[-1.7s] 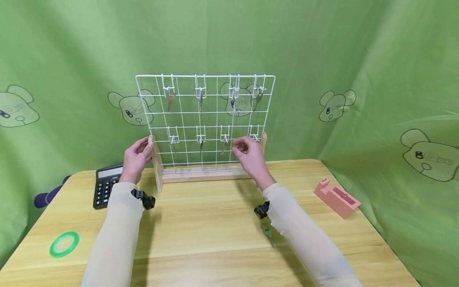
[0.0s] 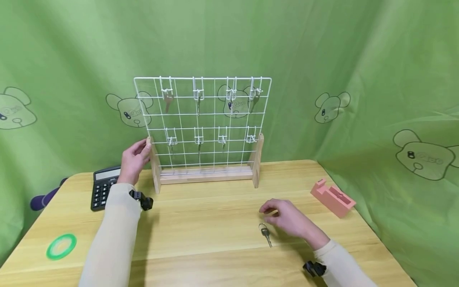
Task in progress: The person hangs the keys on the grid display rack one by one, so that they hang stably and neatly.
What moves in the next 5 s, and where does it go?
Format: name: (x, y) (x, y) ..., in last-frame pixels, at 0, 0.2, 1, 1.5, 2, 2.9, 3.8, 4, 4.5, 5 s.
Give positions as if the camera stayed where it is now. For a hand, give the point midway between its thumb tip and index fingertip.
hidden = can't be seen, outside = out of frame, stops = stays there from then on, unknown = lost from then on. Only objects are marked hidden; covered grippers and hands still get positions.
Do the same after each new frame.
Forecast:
metal key on a ring: (265, 234) (265, 234) (266, 234) (266, 236) (267, 235) (262, 222) (258, 207) (257, 201) (256, 193) (255, 182)
right hand: (272, 214) (273, 220) (272, 225) (275, 225) (274, 224) (274, 215) (271, 200) (270, 196) (269, 187) (268, 175)

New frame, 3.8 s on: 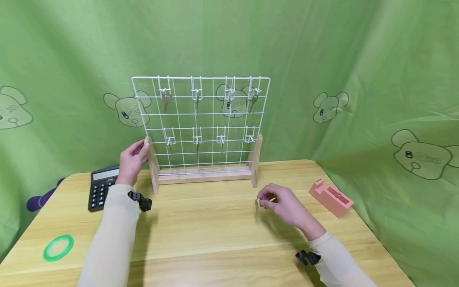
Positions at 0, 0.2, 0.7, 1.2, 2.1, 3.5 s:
metal key on a ring: (257, 207) (256, 201) (255, 193) (254, 182) (254, 164) (256, 149)
right hand: (270, 200) (269, 196) (267, 187) (267, 175) (267, 157) (268, 141)

